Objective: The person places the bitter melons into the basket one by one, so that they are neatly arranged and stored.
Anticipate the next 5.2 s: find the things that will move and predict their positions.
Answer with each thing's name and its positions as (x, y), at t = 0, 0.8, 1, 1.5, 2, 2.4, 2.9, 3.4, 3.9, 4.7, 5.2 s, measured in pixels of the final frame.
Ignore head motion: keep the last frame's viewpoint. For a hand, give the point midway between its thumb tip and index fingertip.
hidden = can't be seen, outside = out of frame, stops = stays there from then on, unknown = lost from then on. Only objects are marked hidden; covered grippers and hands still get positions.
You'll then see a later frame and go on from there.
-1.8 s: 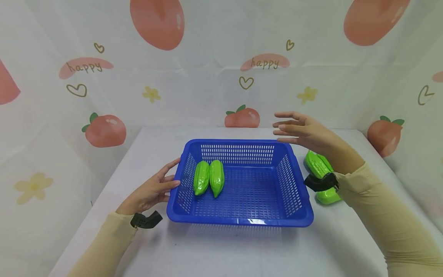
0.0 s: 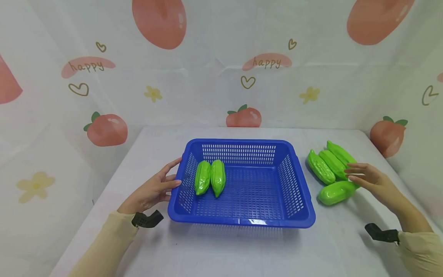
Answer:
green bitter melon: (337, 192) (335, 193) (335, 194) (333, 195) (332, 196) (335, 188) (334, 166) (319, 154) (301, 144) (262, 142) (246, 147)
right hand: (350, 175) (347, 183) (345, 186) (337, 192) (334, 194) (339, 186) (341, 165) (327, 150) (307, 139) (266, 133) (249, 139)

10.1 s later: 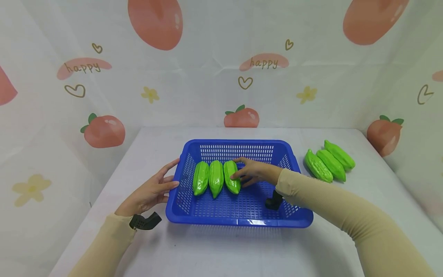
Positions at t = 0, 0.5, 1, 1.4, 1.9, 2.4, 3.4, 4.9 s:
right hand: (230, 170) (230, 170) (230, 170) (230, 170) (231, 168) (238, 149) (316, 108) (324, 160)

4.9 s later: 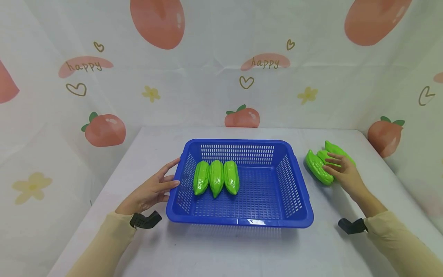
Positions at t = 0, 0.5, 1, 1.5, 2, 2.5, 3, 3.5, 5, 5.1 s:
green bitter melon: (319, 168) (319, 168) (321, 168) (320, 168) (318, 166) (316, 162) (319, 154) (322, 134) (268, 136) (264, 139)
right hand: (325, 161) (323, 167) (324, 173) (323, 174) (323, 170) (326, 161) (329, 148) (339, 125) (276, 122) (272, 124)

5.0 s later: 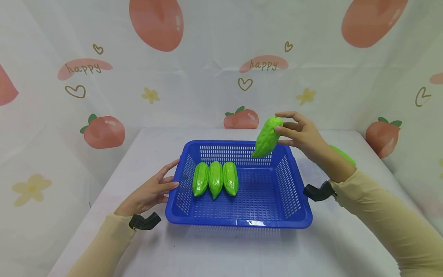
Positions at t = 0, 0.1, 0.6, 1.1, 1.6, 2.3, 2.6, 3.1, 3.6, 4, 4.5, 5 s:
green bitter melon: (267, 138) (264, 140) (252, 148) (248, 160) (247, 172) (245, 177) stops
right hand: (274, 123) (270, 125) (255, 132) (248, 144) (242, 156) (240, 160) (239, 164) stops

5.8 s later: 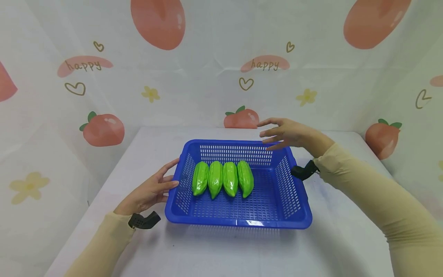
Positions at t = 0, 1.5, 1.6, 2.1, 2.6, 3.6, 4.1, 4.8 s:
green bitter melon: (332, 166) (332, 166) (332, 166) (332, 166) (327, 168) (326, 162) (326, 150) (316, 132)
right hand: (259, 131) (338, 146) (336, 148) (330, 152) (327, 162) (328, 156) (328, 142) (318, 123)

